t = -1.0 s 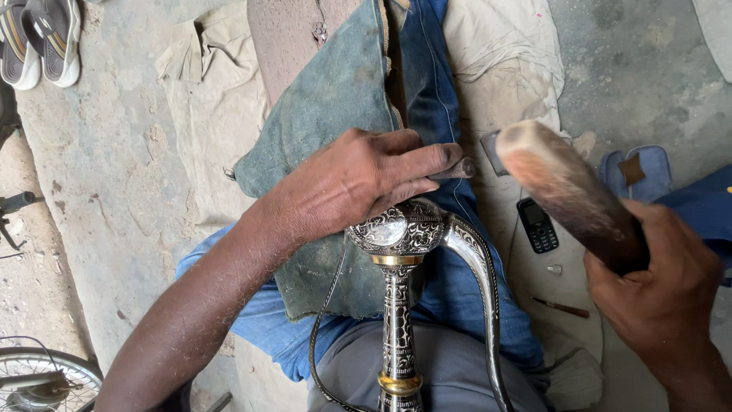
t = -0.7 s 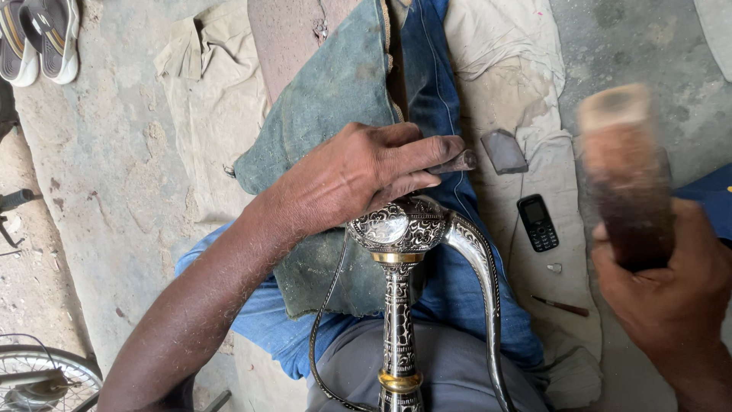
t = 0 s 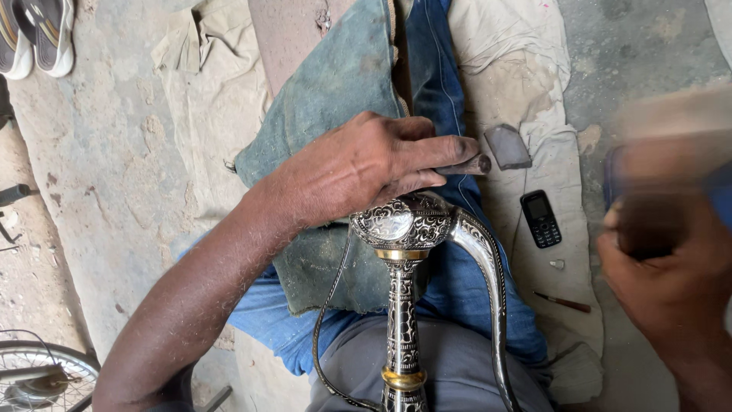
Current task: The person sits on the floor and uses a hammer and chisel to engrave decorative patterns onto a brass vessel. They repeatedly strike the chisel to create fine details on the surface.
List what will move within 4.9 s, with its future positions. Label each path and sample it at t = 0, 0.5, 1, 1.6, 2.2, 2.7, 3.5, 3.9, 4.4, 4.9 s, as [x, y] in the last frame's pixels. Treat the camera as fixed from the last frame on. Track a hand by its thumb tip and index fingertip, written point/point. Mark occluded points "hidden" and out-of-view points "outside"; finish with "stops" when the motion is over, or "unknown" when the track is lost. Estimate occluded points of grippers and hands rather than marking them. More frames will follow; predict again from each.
wooden mallet stick: [663, 189] [580, 197] [619, 203] [580, 207] [646, 216] [664, 222] [676, 232] [657, 225] [604, 218] [671, 228]
metal chisel: [460, 168] [460, 170] [462, 170] [462, 175] [469, 181] [478, 172] [483, 179] [485, 181] [479, 151] [420, 135]
left hand: [444, 186]/[476, 143] [443, 187]/[482, 144] [444, 187]/[485, 149] [446, 189]/[480, 158] [452, 189]/[491, 161] [461, 191]/[496, 156] [463, 181]/[507, 157] [460, 184]/[507, 164] [457, 175]/[483, 147] [424, 171]/[436, 124]
right hand: [602, 224]/[623, 200] [598, 218]/[625, 204] [591, 223]/[610, 220] [594, 229]/[615, 218] [591, 229]/[616, 212] [578, 240]/[597, 239] [587, 242]/[602, 238] [580, 245]/[602, 236] [557, 250]/[572, 231] [590, 247]/[620, 212]

